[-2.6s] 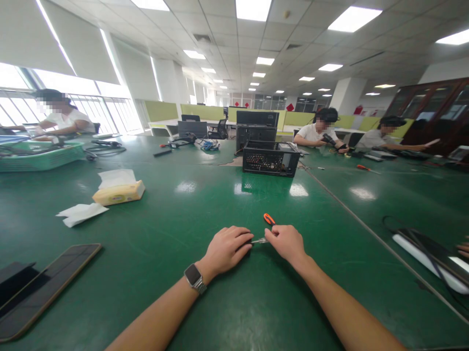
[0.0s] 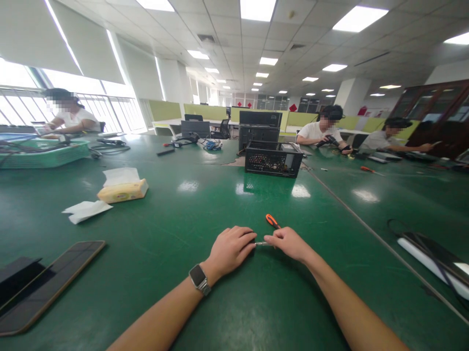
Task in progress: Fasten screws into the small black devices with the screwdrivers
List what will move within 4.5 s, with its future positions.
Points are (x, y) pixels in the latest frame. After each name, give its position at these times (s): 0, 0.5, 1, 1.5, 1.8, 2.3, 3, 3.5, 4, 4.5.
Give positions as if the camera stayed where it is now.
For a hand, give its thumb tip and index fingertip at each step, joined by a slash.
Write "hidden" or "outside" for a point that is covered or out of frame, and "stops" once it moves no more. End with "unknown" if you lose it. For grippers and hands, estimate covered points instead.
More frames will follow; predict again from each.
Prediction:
clear-handled tester screwdriver: (267, 244) (272, 243) (274, 242) (268, 243) (269, 244) (264, 244) (265, 241) (266, 241) (263, 245) (251, 245)
left hand: (254, 245)/(257, 237) (256, 245)/(259, 237) (255, 244)/(258, 236) (255, 246)/(258, 237) (256, 247)/(258, 239) (254, 248)/(254, 235) (250, 247)/(245, 233) (250, 249)/(246, 235) (250, 249)/(245, 235) (251, 251)/(244, 230)
right hand: (265, 238)/(277, 249) (274, 237)/(288, 244) (275, 245)/(281, 245) (270, 245)/(274, 250) (268, 243)/(275, 250) (263, 244)/(272, 254) (261, 244)/(271, 251) (267, 244)/(278, 252) (260, 246)/(270, 251) (252, 248)/(254, 249)

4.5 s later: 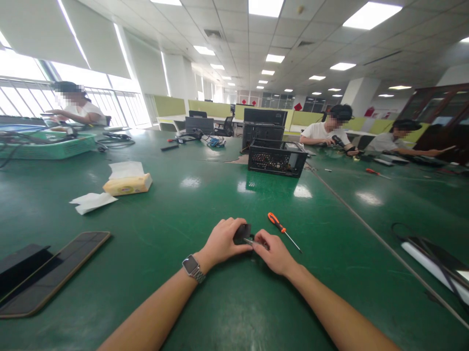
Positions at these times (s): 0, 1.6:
clear-handled tester screwdriver: (253, 243) (264, 234)
right hand: (253, 245)/(256, 247) (266, 238)/(272, 243)

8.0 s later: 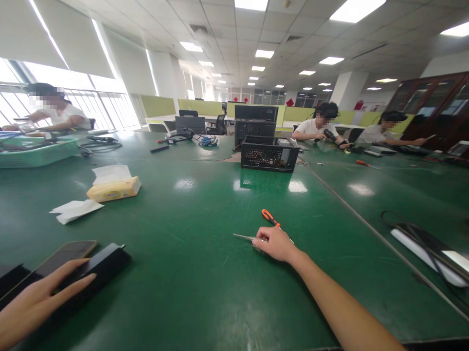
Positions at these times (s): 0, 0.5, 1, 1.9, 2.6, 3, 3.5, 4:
clear-handled tester screwdriver: (250, 238) (252, 235) (253, 230) (241, 235) stops
orange-handled screwdriver: (270, 218) (270, 218) (270, 218) (270, 218) (267, 213) (283, 215) (275, 218) (271, 219)
small black device: hidden hidden (222, 223) (216, 223) (220, 223) (220, 223) (227, 227) (231, 228)
right hand: (254, 242)/(259, 245) (253, 240)/(255, 241) (259, 237)/(258, 232) (260, 229)/(264, 226) (269, 215)/(268, 217) (278, 208)/(276, 216) (276, 212)/(276, 217) (275, 213)/(274, 220)

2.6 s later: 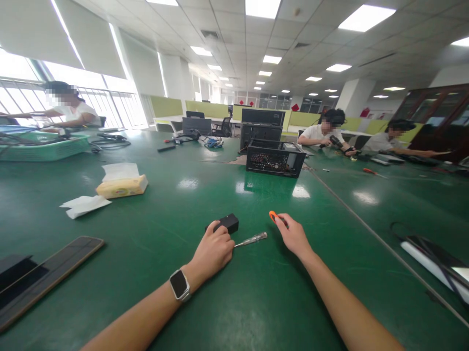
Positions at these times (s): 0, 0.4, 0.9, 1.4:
orange-handled screwdriver: (276, 218) (294, 221) (286, 224) (282, 225)
small black device: (226, 225) (227, 226) (233, 229) (237, 231)
left hand: (232, 246)/(229, 252) (226, 233)/(228, 220) (228, 233)/(236, 221) (237, 236)/(241, 223)
right hand: (275, 220)/(274, 222) (286, 213)/(282, 221) (283, 218)/(282, 223) (282, 219)/(281, 225)

